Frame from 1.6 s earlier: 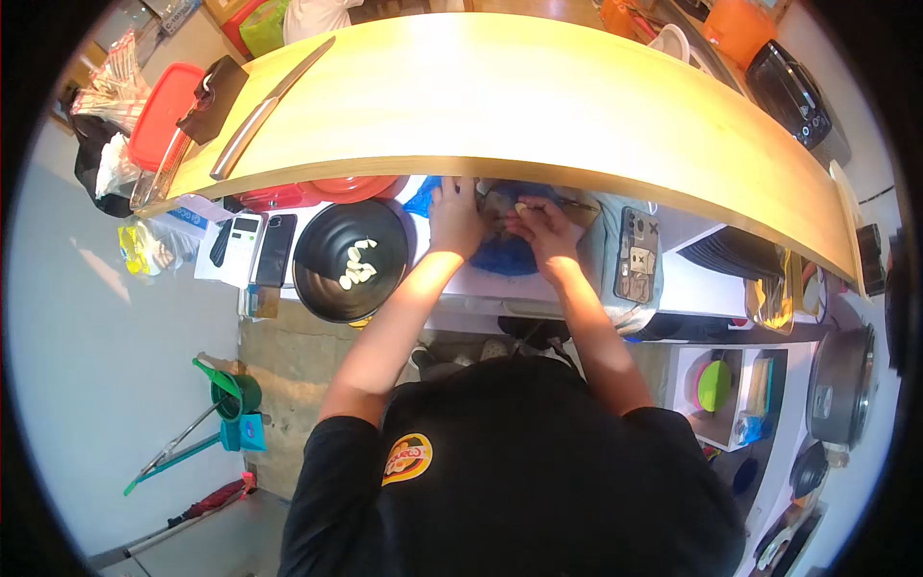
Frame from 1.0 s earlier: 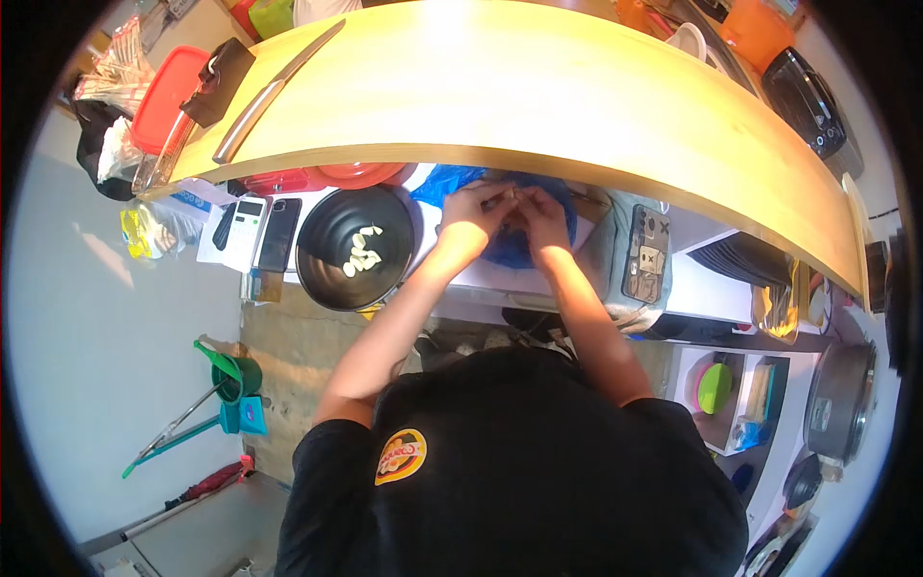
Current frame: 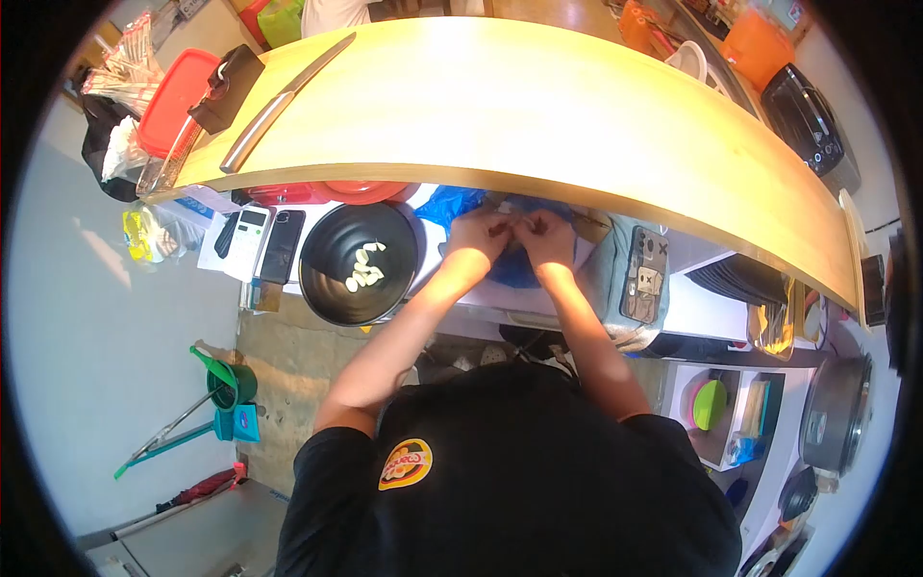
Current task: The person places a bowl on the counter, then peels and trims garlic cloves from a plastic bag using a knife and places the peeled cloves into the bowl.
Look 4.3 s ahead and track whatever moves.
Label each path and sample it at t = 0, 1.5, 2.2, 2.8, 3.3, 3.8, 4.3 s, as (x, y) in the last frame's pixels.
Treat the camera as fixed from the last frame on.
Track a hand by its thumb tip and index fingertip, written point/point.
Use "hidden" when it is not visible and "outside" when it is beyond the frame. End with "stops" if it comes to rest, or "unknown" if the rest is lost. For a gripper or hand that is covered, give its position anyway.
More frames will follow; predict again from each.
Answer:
garlic clove: (513, 218) (513, 212) (513, 211) (491, 201) (499, 205) (401, 229) hidden
left hand: (508, 230)/(512, 215) (510, 220)/(509, 209) (507, 215)/(511, 208) (485, 196)/(492, 199) (493, 211)/(495, 204) (392, 238)/(396, 227) (466, 224)/(469, 219)
right hand: (515, 222)/(524, 225) (517, 216)/(518, 216) (520, 223)/(525, 230) (532, 223)/(534, 226) (517, 215)/(517, 205) (530, 225)/(535, 221) (539, 232)/(538, 216)

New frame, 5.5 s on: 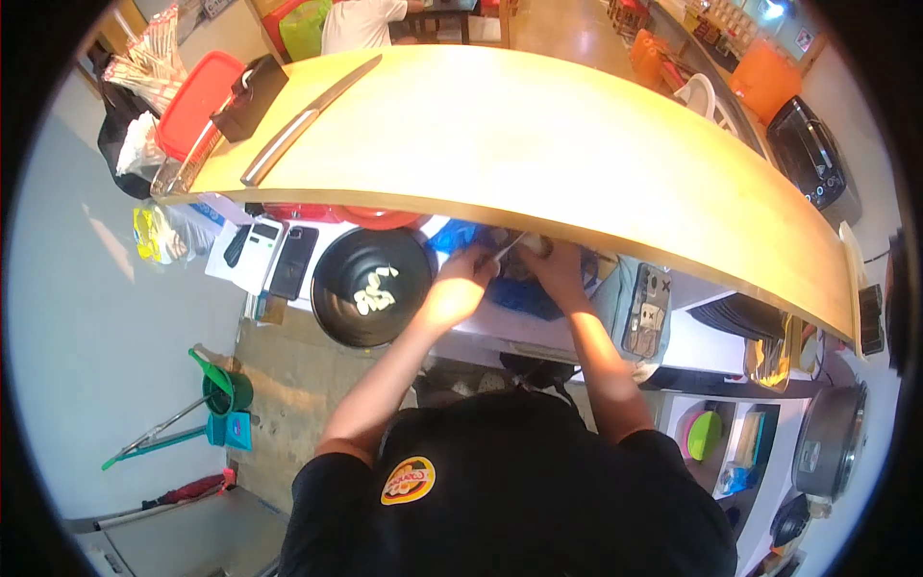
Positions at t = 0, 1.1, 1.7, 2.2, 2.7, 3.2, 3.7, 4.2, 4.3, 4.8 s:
steel kitchen knife: (503, 252) (497, 275) (503, 269) (506, 270) (506, 269) (501, 278) (499, 271) (500, 269) (504, 273) (506, 274)
garlic bulb: (534, 244) (526, 251) (520, 252) (522, 254) (521, 255) (523, 256) (517, 256) hidden hidden hidden
left hand: (492, 264)/(484, 256) (480, 312)/(481, 316) (501, 280)/(492, 270) (506, 289)/(496, 277) (505, 292)/(494, 278) (505, 295)/(494, 279) (495, 291)/(484, 279) (501, 290)/(490, 276) (503, 292)/(491, 271) (510, 288)/(502, 276)
right hand: (523, 250)/(534, 226) (547, 227)/(526, 227) (513, 229)/(517, 226) (538, 227)/(524, 229) (530, 228)/(516, 231) (523, 224)/(519, 217) (519, 227)/(518, 225) (508, 233)/(513, 226) (511, 232)/(514, 228) (516, 229)/(519, 220)

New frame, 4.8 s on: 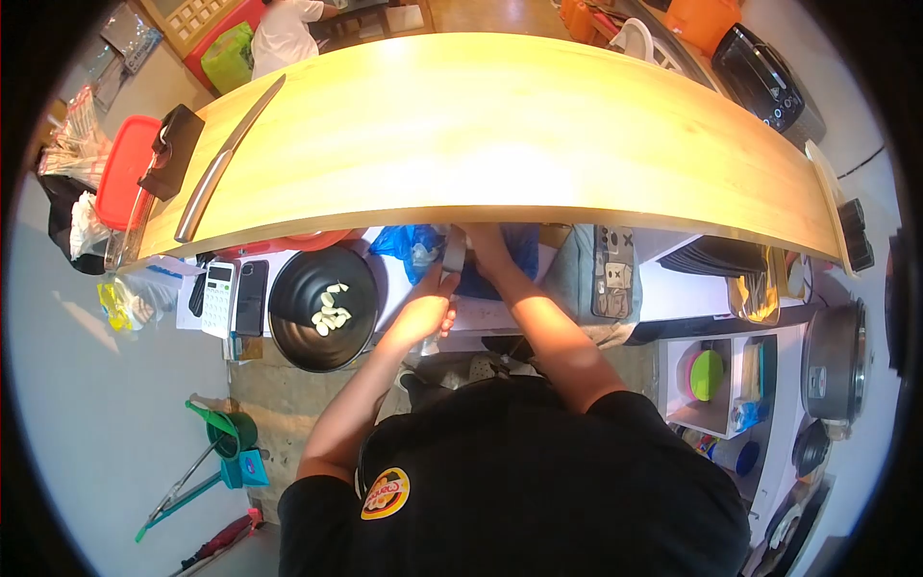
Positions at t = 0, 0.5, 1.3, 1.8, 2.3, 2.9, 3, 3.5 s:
left hand: (458, 279)/(450, 268) (435, 248)/(426, 219) (457, 228)/(454, 214) (473, 261)/(462, 226) (470, 258)/(452, 223) (448, 264)/(441, 237) (437, 255)/(431, 225) (447, 250)/(440, 221)
right hand: (452, 217)/(455, 206) (466, 221)/(471, 205) (454, 238)/(463, 205) (465, 248)/(470, 225) (468, 238)/(462, 229) (514, 225)/(528, 213) (530, 231)/(546, 222) (449, 285)/(463, 213)

